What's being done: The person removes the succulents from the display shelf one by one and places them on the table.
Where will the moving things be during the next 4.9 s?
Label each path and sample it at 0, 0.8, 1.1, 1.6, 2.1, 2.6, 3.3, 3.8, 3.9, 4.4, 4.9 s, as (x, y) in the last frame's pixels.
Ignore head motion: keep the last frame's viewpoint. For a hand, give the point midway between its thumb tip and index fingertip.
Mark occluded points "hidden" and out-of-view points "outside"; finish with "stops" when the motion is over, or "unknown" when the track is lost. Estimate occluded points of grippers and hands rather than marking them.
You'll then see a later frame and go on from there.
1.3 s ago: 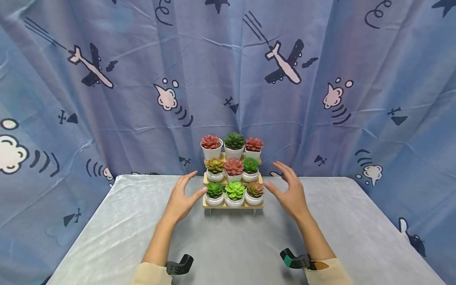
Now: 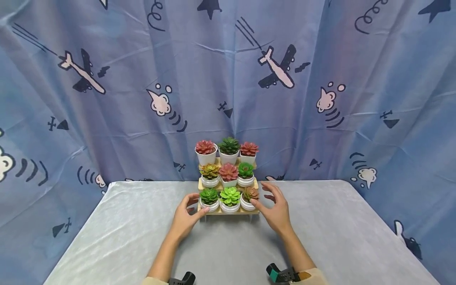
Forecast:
green succulent in round white pot: (209, 199) (209, 199) (209, 199) (209, 199) (209, 199) (206, 198) (205, 199) (192, 191) (187, 187) (177, 179) (178, 176)
left hand: (212, 200) (212, 204) (214, 204) (214, 202) (217, 199) (214, 197) (212, 198) (199, 190) (196, 187) (185, 178) (186, 176)
right hand: (264, 190) (258, 194) (257, 195) (257, 195) (259, 199) (262, 201) stops

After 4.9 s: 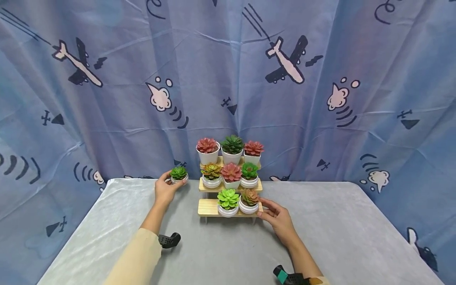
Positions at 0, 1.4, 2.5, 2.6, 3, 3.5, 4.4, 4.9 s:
left hand: (187, 175) (185, 179) (218, 188) (223, 191) (234, 199) stops

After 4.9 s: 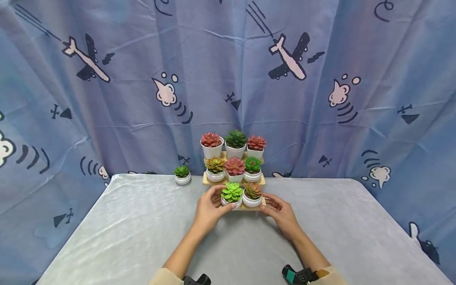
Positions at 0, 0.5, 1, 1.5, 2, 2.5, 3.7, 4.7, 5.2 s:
lime succulent in round white pot: (232, 195) (232, 195) (231, 193) (209, 178) (190, 164) (192, 164) (197, 172) stops
left hand: (239, 195) (240, 196) (237, 193) (216, 178) (198, 165) (201, 164) (205, 172) stops

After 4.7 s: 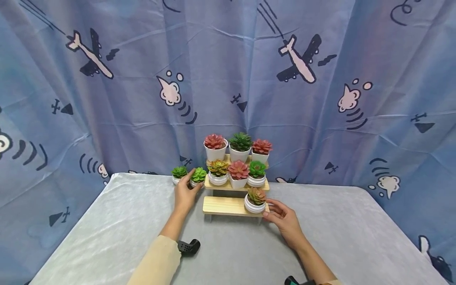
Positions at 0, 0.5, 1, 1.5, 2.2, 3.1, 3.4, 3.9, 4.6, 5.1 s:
brownish succulent in round white pot: (255, 200) (255, 200) (255, 200) (255, 200) (255, 200) (256, 200) (256, 200) (255, 198) (229, 192) (196, 166)
left hand: (207, 175) (205, 176) (202, 174) (225, 174) (265, 192) (271, 201) (270, 200) (267, 199) (240, 195) (207, 169)

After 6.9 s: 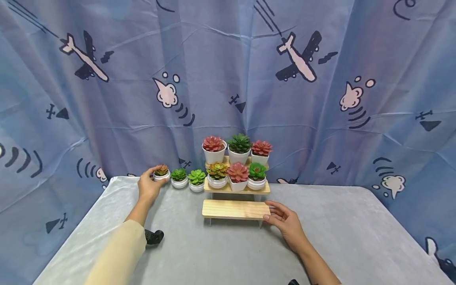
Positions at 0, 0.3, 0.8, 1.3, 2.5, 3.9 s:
left hand: (172, 172) (174, 175) (173, 175) (177, 166) (219, 162) (232, 173)

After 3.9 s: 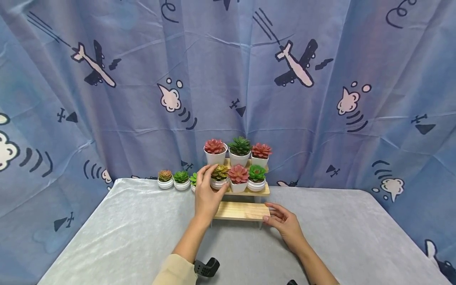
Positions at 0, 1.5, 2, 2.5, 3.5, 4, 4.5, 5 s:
yellow-olive succulent in round white pot: (219, 177) (193, 171) (193, 180) (195, 189) (195, 194) stops
left hand: (232, 174) (205, 169) (204, 178) (206, 188) (206, 194) (210, 181) (239, 177) (251, 179)

